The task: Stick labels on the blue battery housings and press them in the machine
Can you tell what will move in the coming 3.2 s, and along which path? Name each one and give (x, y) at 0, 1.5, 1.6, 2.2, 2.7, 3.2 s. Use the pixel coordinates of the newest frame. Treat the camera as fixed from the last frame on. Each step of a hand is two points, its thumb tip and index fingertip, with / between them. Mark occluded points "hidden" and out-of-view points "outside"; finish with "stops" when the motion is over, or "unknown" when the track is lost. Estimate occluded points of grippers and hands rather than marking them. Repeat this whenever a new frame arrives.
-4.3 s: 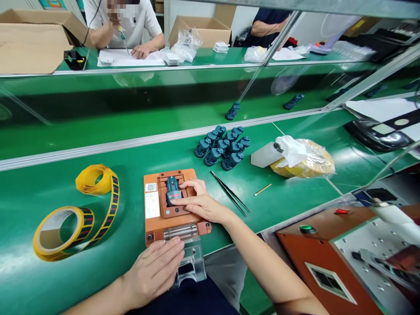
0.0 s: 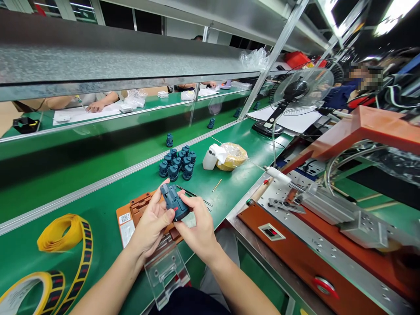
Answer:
left hand: (175, 206)/(167, 179) (174, 216)/(172, 186) (174, 216)/(173, 187) (164, 200)/(162, 185) (158, 198)/(158, 185) (168, 210)/(166, 188)
right hand: (179, 215)/(180, 197) (175, 218)/(171, 203) (175, 218)/(172, 203) (170, 225)/(181, 203) (161, 226)/(175, 203) (166, 227)/(176, 204)

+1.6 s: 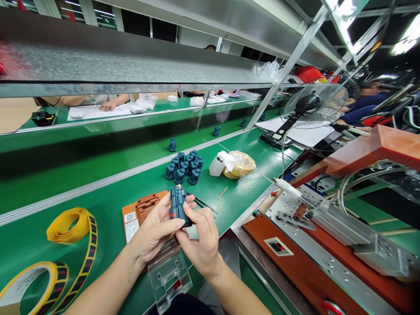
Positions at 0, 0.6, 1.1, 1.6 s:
left hand: (184, 219)/(183, 190) (174, 202)/(171, 187) (168, 200)/(167, 186) (179, 212)/(175, 190)
right hand: (183, 221)/(183, 206) (179, 228)/(189, 207) (170, 228)/(183, 207) (173, 230)/(184, 208)

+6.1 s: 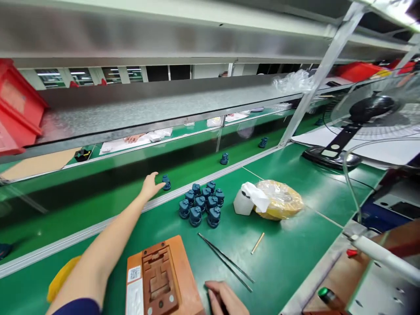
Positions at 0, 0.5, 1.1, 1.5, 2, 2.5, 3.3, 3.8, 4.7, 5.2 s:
blue battery housing: (166, 183) (158, 191) (153, 272) (157, 271) (157, 279) stops
black tweezers: (225, 260) (225, 260) (225, 260) (225, 260) (225, 260) (216, 253) (207, 239) (118, 255) (131, 245) (164, 239)
yellow label strip roll: (62, 278) (62, 278) (62, 278) (62, 278) (62, 278) (62, 278) outside outside outside outside
clear hinged jig lid: hidden hidden outside outside outside (163, 312) stops
left hand: (159, 178)/(156, 175) (157, 184)/(158, 183) (136, 265)/(146, 261) outside outside (110, 308)/(120, 285) (97, 270)/(96, 264) (67, 297)/(68, 296) (103, 269)/(102, 270) (112, 252)/(100, 254)

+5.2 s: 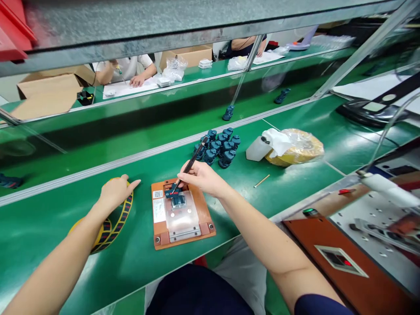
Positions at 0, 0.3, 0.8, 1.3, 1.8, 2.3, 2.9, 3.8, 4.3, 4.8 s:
black tweezers: (189, 165) (192, 168) (187, 169) (189, 169) (191, 170) (191, 170) (191, 171) (192, 166) (215, 186) (226, 191)
yellow label strip roll: (112, 223) (95, 222) (104, 219) stops
clear hinged jig lid: (181, 214) (181, 214) (181, 214) (181, 214) (181, 214) (181, 214) (181, 214) (181, 214) (197, 266) (191, 264)
left hand: (139, 179)/(128, 181) (139, 188)/(133, 180) (183, 243)/(184, 224) (181, 241)/(184, 223) (181, 240)/(184, 224) (182, 240)/(184, 223) (186, 237)/(184, 215) (188, 237)/(186, 207) (186, 269)/(196, 275) (176, 269)/(192, 259)
right hand: (177, 177)/(181, 176) (184, 181)/(188, 181) (181, 181)/(186, 182) (182, 182)/(186, 182) (182, 182)/(186, 182) (182, 183)/(186, 183) (181, 182)/(185, 182) (187, 173)/(189, 174) (223, 194)/(221, 187) (189, 206)/(179, 203)

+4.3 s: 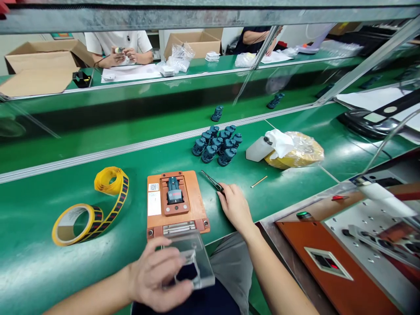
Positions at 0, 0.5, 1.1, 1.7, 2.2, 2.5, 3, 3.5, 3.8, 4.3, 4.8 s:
blue battery housing: (174, 191) (174, 191) (173, 190) (173, 188) (187, 185) (185, 186) (176, 194) (178, 188) (174, 186) (191, 182) (197, 182)
black tweezers: (213, 182) (224, 189) stops
left hand: (178, 263)/(188, 271) (166, 263)/(184, 253) (167, 260)/(185, 252) (168, 173)/(171, 166) (176, 171)/(182, 159) (175, 172)/(181, 160) (181, 167)/(177, 176) (177, 168)/(174, 177) (173, 163)/(172, 172) (187, 177)/(184, 155) (192, 180)/(189, 154)
right hand: (219, 191)/(217, 183) (185, 201)/(175, 197) (180, 197)/(170, 195) (171, 205)/(177, 185) (187, 193)/(192, 192) (192, 182)/(190, 189) (188, 188)/(176, 199) (172, 200)/(175, 190) (174, 207)/(177, 181) (188, 201)/(198, 174) (195, 200)/(208, 177)

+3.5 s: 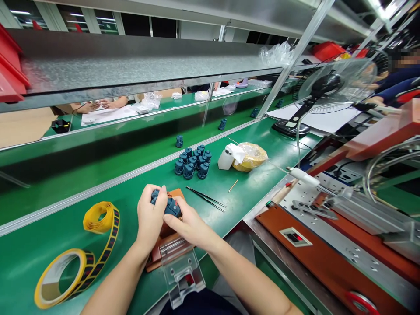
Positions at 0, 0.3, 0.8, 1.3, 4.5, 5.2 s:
blue battery housing: (167, 205) (164, 204) (176, 197) (180, 195) outside outside
left hand: (164, 187)/(162, 196) (159, 184)/(160, 192) (172, 192)/(168, 176) (176, 193)/(171, 175) outside outside
right hand: (164, 216)/(165, 207) (166, 220)/(165, 199) (177, 214)/(181, 189) (182, 211)/(187, 189) unknown

